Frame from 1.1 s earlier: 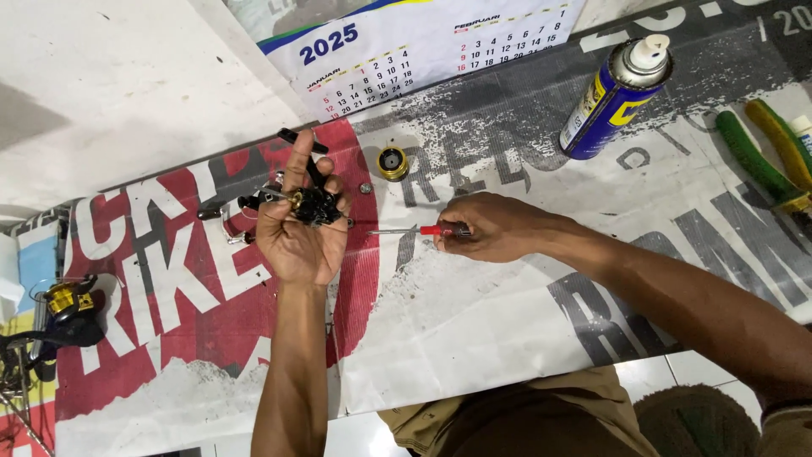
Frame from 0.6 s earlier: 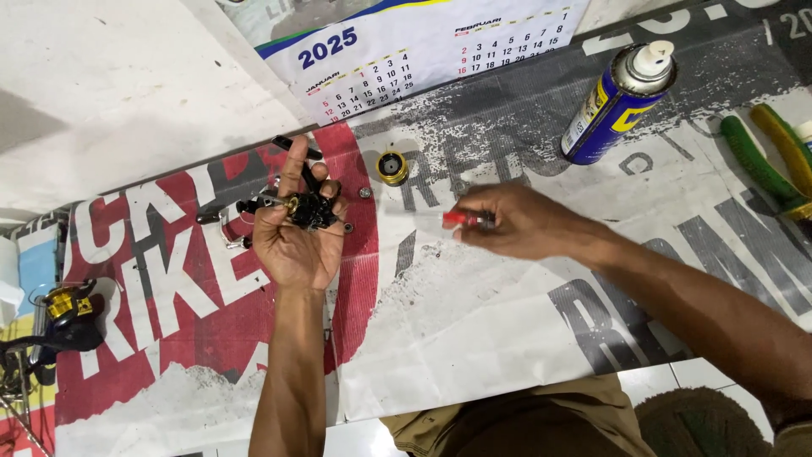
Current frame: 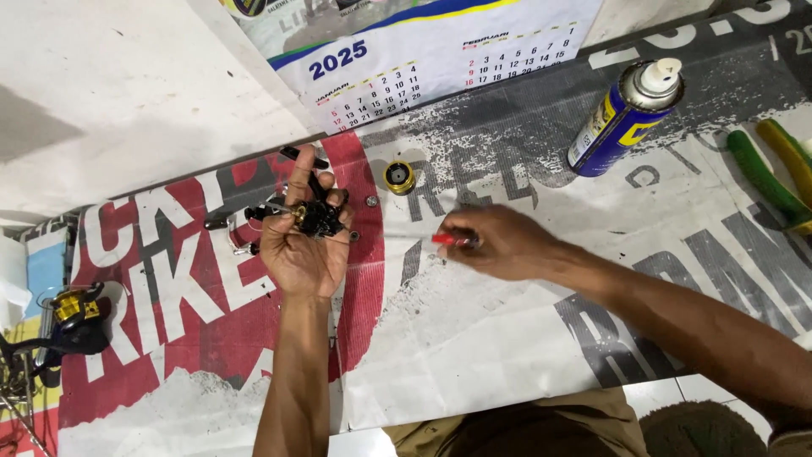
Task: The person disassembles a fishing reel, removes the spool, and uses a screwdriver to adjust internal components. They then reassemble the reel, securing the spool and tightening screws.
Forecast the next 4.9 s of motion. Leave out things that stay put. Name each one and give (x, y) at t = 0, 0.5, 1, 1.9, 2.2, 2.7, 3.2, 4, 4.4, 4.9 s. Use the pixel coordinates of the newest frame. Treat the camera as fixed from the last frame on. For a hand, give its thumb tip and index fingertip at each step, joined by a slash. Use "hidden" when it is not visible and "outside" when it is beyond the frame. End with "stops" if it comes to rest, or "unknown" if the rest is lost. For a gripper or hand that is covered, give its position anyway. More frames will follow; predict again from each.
black fishing reel body: (317, 216) (245, 223) (322, 226) (362, 227) (362, 226) (365, 229) (373, 231) (390, 234) (385, 234) (380, 233)
red-handled screwdriver: (439, 237) (418, 328) (448, 341) (450, 243) (435, 262) (431, 268) (440, 231) (455, 267) (458, 258) (447, 245)
left hand: (288, 222)/(308, 153) (212, 234)/(214, 154) (290, 230)/(312, 157) (335, 226)/(362, 166) (336, 226)/(364, 165) (340, 226)/(370, 168) (346, 228)/(378, 172) (371, 244)/(393, 176) (363, 241)/(391, 173) (356, 238)/(385, 173)
right hand: (454, 254)/(446, 250) (438, 308)/(410, 300) (463, 318)/(444, 312) (469, 254)/(463, 251) (454, 272)/(458, 264) (451, 274)/(448, 261) (447, 254)/(443, 250) (469, 272)/(472, 260) (463, 269)/(463, 266) (438, 258)/(438, 252)

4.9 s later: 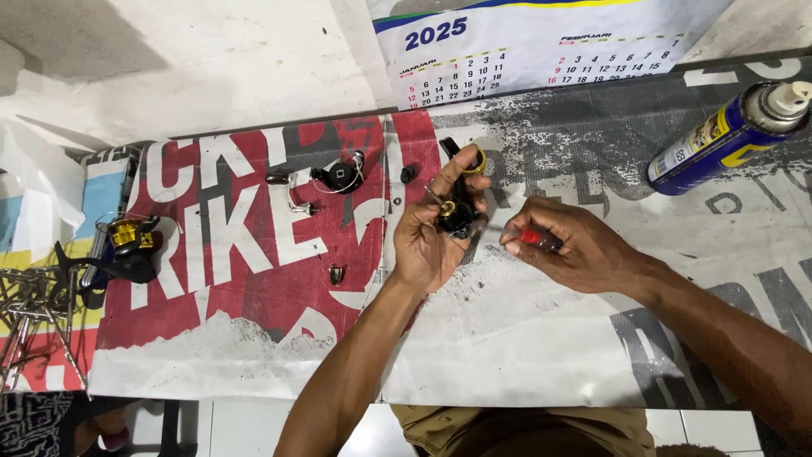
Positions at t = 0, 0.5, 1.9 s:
black fishing reel body: (457, 212) (392, 191) (190, 369)
red-handled screwdriver: (524, 235) (504, 261) (298, 266)
left hand: (435, 212)/(471, 153) (363, 192)/(385, 119) (152, 381)/(148, 302)
right hand: (512, 246)/(512, 241) (522, 268)/(522, 258) (326, 261)/(312, 260)

